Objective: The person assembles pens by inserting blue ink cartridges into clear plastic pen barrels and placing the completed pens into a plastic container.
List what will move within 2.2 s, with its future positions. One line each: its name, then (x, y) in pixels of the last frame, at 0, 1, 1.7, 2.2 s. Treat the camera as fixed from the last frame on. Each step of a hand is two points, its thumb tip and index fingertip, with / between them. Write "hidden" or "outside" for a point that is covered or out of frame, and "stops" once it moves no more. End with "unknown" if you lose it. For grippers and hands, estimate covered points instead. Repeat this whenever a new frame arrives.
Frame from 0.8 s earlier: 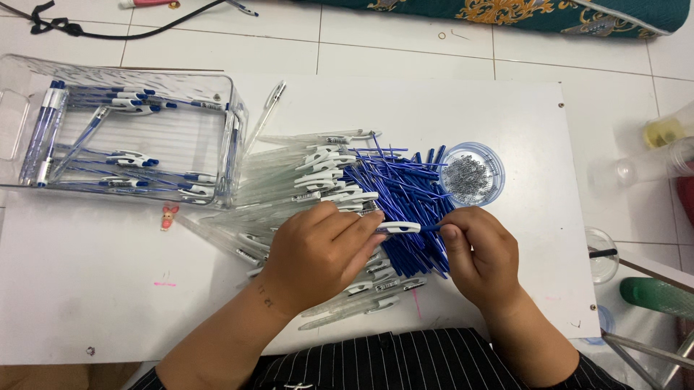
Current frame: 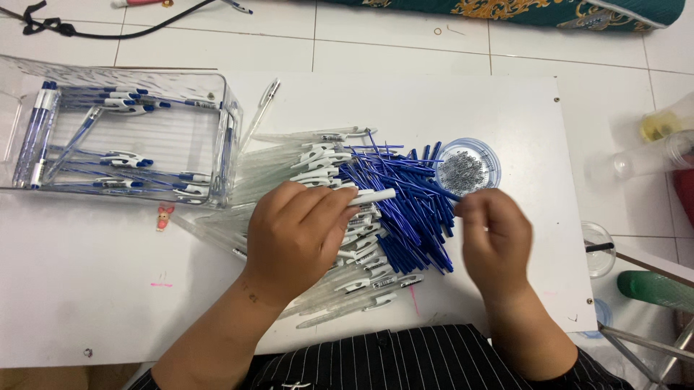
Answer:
clear pen barrel with white clip: (358, 197) (378, 231) (370, 211) (361, 193)
thin blue ink cartridge: hidden hidden (422, 212) (457, 189)
left hand: (351, 207)/(357, 193) (384, 232)/(399, 242) (354, 209)/(360, 201) (337, 192)/(340, 188)
right hand: (470, 193)/(458, 209) (415, 234)/(395, 230) (437, 218)/(426, 211) (479, 201)/(468, 204)

